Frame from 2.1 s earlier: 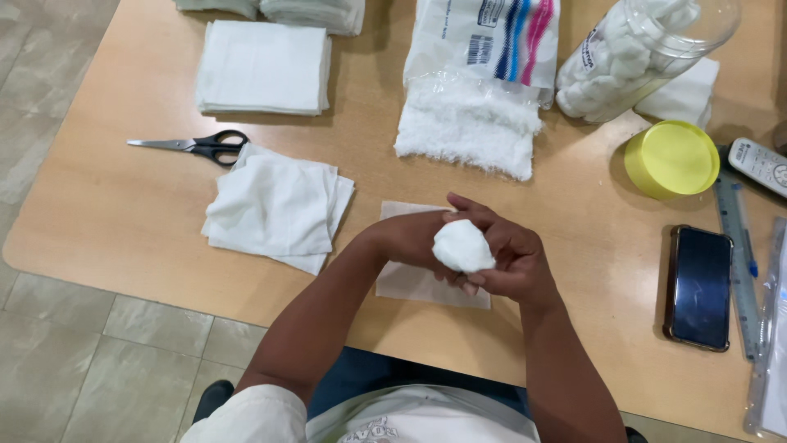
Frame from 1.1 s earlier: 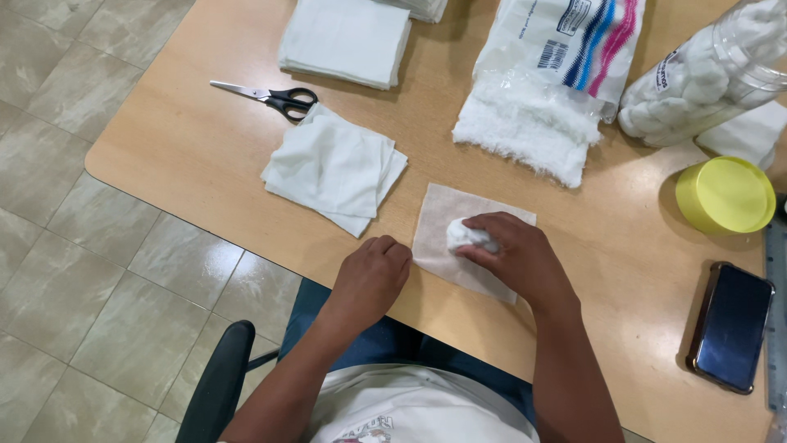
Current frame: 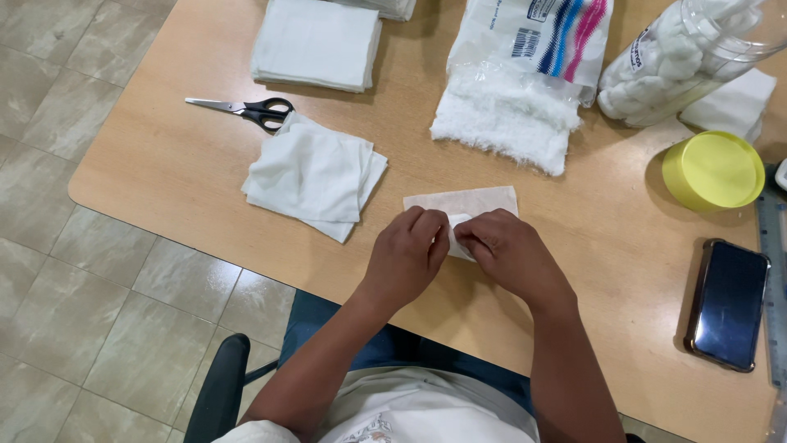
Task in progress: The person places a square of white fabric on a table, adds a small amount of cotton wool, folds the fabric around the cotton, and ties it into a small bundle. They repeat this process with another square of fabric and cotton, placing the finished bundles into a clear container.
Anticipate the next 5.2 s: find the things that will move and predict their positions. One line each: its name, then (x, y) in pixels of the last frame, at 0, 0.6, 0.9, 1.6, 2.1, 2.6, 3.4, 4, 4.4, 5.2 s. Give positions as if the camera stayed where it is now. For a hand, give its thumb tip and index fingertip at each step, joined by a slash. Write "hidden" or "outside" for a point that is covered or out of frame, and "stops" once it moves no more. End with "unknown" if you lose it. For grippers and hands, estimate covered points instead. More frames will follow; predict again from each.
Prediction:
white cotton wool ball: (459, 234) (451, 238) (449, 236) (464, 217) (463, 218) hidden hidden hidden hidden hidden
thin white gauze square: (461, 219) (458, 245) (451, 250) (463, 234) (462, 233) (480, 228) (478, 218) (485, 237) (481, 223) (478, 208)
left hand: (441, 230)/(440, 229) (409, 245)/(401, 236) (438, 250)/(442, 237) (454, 208)/(464, 195) (459, 199)/(462, 196) (474, 211)/(478, 206) (473, 204)/(473, 209) (491, 218)/(484, 216) (493, 207)/(494, 205) (485, 195)/(496, 189)
right hand: (466, 241)/(458, 238) (473, 247)/(470, 230) (467, 250)/(470, 233) (470, 224)/(474, 216) (470, 223)/(470, 215) (481, 260)/(495, 235) (487, 211)/(489, 208) (498, 197)/(494, 199) (510, 185)/(510, 187) (492, 207)/(511, 185)

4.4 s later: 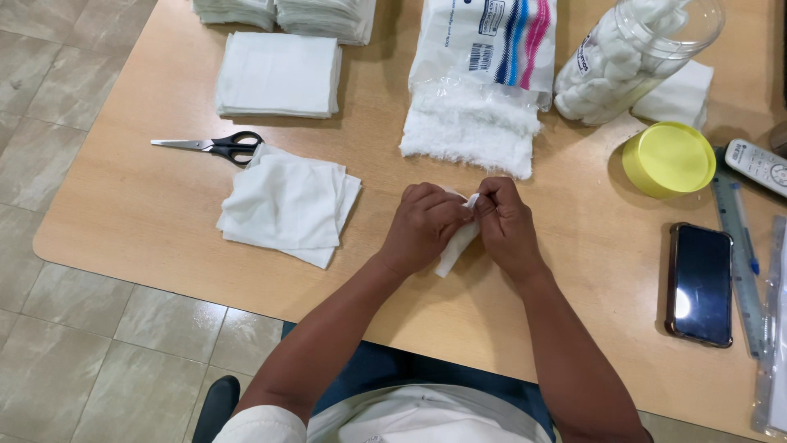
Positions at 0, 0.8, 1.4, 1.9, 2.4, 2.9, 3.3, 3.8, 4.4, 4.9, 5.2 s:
thin white gauze square: (460, 234) (455, 219) (454, 221) (442, 219) (434, 209) (449, 224) (455, 234) (466, 223) (459, 200) (456, 208) (451, 208)
left hand: (469, 217)/(469, 215) (460, 206)/(470, 200) (447, 213)/(445, 220) (442, 196)/(448, 205) (419, 173)/(416, 179) (447, 200)/(444, 211) (462, 216)/(461, 210) (464, 217)/(473, 213) (462, 213)/(458, 216) (450, 200)/(451, 209) (437, 185)/(429, 198)
right hand: (483, 194)/(482, 196) (468, 217)/(484, 193) (467, 218)/(472, 204) (452, 219)/(455, 222) (459, 220)/(462, 223) (451, 228)/(455, 230) (469, 211)/(471, 210) (478, 207)/(473, 206) (471, 216)/(473, 196) (462, 207)/(466, 214) (466, 209)/(470, 214)

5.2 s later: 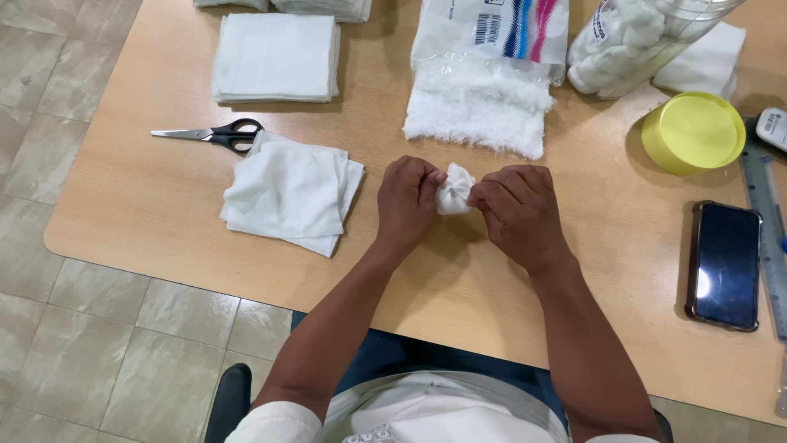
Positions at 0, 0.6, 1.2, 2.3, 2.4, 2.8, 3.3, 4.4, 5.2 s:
thin white gauze square: (455, 191) (463, 180) (471, 192) (465, 204) (461, 201) (455, 199) (456, 201) (469, 225) (452, 209)
left hand: (441, 167)/(432, 181) (454, 170)/(448, 179) (463, 194)/(449, 151) (467, 203)/(466, 185) (464, 202)/(465, 183) (452, 174)/(461, 174) (476, 202)/(470, 188) (480, 226)/(478, 204) (457, 191)/(467, 186)
right hand: (470, 191)/(475, 197) (491, 176)/(506, 153) (485, 196)/(491, 164) (499, 184)/(521, 173) (504, 178)/(527, 170) (473, 194)/(485, 179) (473, 189)/(486, 187) (496, 186)/(504, 185) (445, 238)/(451, 237)

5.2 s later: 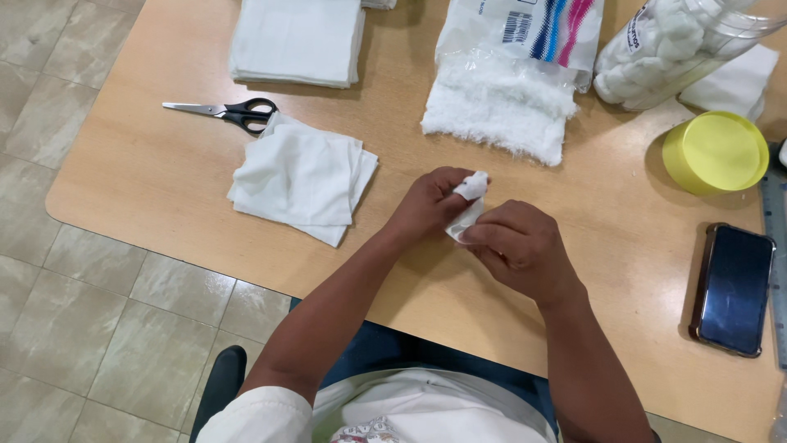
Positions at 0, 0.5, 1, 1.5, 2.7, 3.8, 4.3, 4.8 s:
thin white gauze square: (467, 209) (474, 215) (481, 200) (484, 221) (493, 201) (464, 191) (478, 197) (480, 191)
left hand: (473, 191)/(483, 187) (465, 200)/(485, 188) (477, 191)/(488, 189) (485, 201)/(483, 198) (478, 205)/(477, 209) (443, 152)/(439, 155) (474, 181)/(468, 178) (479, 183)/(473, 179)
right hand: (459, 238)/(465, 238) (477, 207)/(484, 204) (475, 220)/(475, 218) (493, 197)/(493, 198) (498, 212)/(501, 179) (495, 189)/(498, 199) (484, 193)/(491, 193) (486, 195)/(489, 197)

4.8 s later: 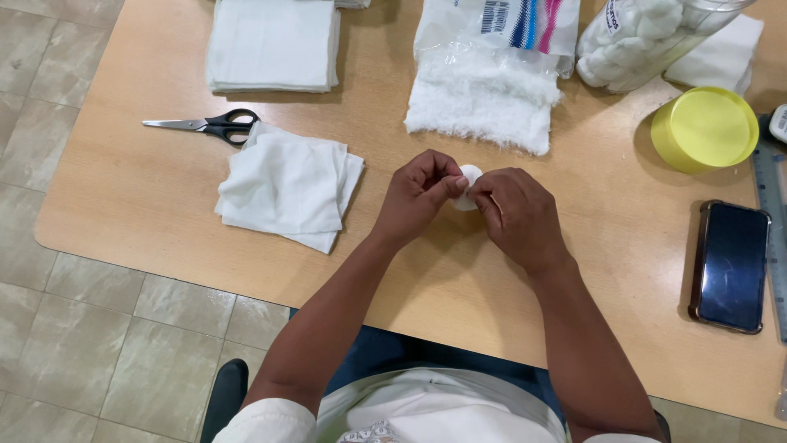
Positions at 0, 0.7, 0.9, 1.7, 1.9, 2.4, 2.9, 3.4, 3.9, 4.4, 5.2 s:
thin white gauze square: (467, 187) (468, 185) (465, 198) (470, 202) (471, 183) (465, 210) (476, 218) (475, 217) (481, 219) (474, 187) (482, 178)
left hand: (465, 179)/(459, 175) (480, 229)/(480, 156) (481, 217)/(480, 178) (473, 195)/(470, 187) (463, 190)/(466, 181) (466, 188)/(464, 184) (475, 198)/(470, 191) (477, 194)/(478, 183) (477, 201)/(485, 196) (461, 188)/(462, 190) (471, 183)/(469, 188)
right hand: (473, 191)/(477, 192) (485, 189)/(487, 182) (482, 195)/(482, 188) (481, 194)/(485, 175) (483, 191)/(485, 185) (466, 201)/(469, 205) (485, 189)/(483, 192) (491, 185)/(486, 187) (496, 185)/(488, 182) (478, 197)/(494, 174) (478, 187)/(497, 187)

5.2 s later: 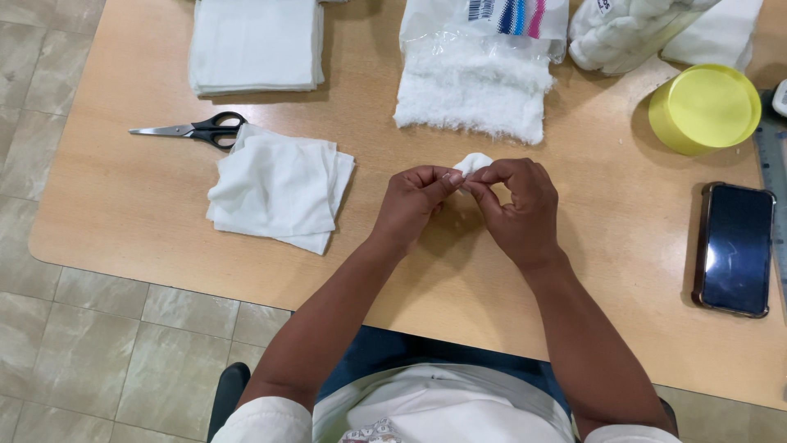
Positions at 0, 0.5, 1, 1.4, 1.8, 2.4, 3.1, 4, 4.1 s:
thin white gauze square: (472, 171) (462, 181) (468, 186) (469, 173) (471, 166) (458, 167) (451, 177) (455, 185) (481, 151)
left hand: (462, 176)/(461, 181) (444, 161)/(448, 170) (479, 202)/(473, 160) (467, 179)/(466, 159) (464, 179)/(461, 151) (457, 175)/(456, 147) (459, 188)/(461, 153) (464, 186)/(456, 148) (456, 174)/(451, 147)
right hand: (469, 180)/(488, 180) (485, 168)/(511, 180) (495, 168)/(499, 163) (489, 168)/(486, 144) (500, 154)/(494, 144) (476, 172)/(480, 148) (462, 189)/(466, 176) (458, 201)/(456, 167) (463, 182)/(488, 136)

